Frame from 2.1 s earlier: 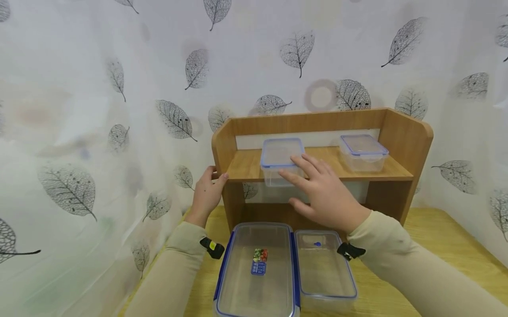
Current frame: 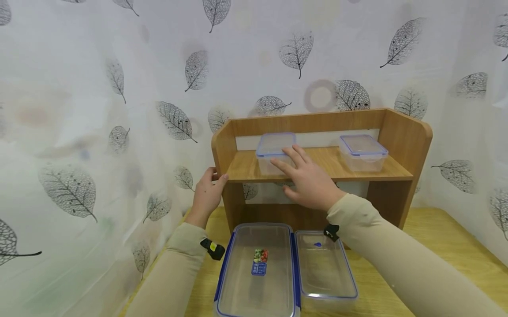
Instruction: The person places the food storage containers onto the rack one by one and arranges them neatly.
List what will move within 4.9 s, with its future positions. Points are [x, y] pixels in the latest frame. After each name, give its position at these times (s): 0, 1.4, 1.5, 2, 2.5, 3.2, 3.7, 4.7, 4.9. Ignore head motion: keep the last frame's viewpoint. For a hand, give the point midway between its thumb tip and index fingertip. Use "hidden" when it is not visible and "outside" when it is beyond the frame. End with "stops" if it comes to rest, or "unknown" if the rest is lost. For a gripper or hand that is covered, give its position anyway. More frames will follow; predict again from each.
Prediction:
right hand: [277, 173] [300, 184] [305, 189] [323, 212] [343, 236] [346, 270] unknown

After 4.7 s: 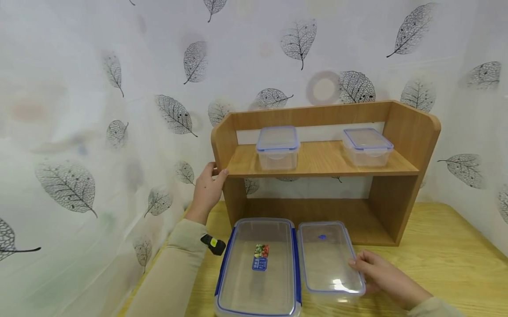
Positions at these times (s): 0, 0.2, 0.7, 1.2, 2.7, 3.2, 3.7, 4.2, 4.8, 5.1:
medium clear container with blue valve: hidden [333, 258] [341, 254] [353, 247] [352, 247] [353, 244] [355, 242] [359, 235] [360, 231] [358, 228]

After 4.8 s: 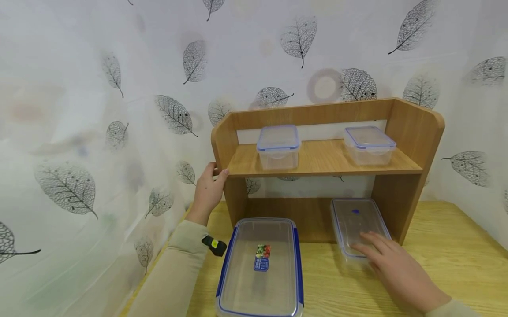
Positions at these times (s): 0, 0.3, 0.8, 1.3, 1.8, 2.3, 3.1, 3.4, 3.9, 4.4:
medium clear container with blue valve: [362, 232] [361, 228] [358, 223] [356, 218] [355, 217] [356, 218] [356, 217] [355, 216] [354, 214] [352, 212]
right hand: [359, 254] [358, 249] [354, 240] [354, 235] [359, 241] [368, 250] [367, 249] [365, 247] [364, 243] [362, 239]

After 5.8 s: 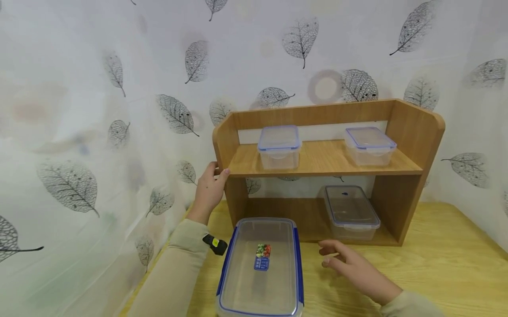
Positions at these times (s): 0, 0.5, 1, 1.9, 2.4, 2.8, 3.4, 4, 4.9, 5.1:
large clear container with blue clips and label: [261, 268] [261, 268] [261, 267] [265, 261] [274, 249] [275, 248] [275, 247] [275, 248] [277, 239] [276, 238]
right hand: [320, 251] [300, 251] [293, 255] [299, 246] [307, 237] [308, 235] [301, 242] [286, 285] [290, 278] [289, 277]

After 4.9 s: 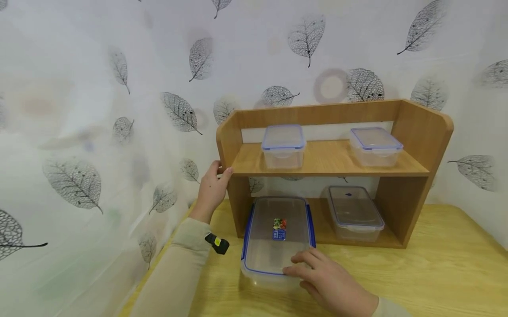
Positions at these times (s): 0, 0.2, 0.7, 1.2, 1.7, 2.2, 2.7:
large clear container with blue clips and label: [279, 240] [279, 238] [280, 233] [280, 226] [278, 218] [279, 212] [280, 210]
right hand: [292, 279] [292, 277] [291, 270] [290, 260] [288, 251] [288, 239] [288, 236]

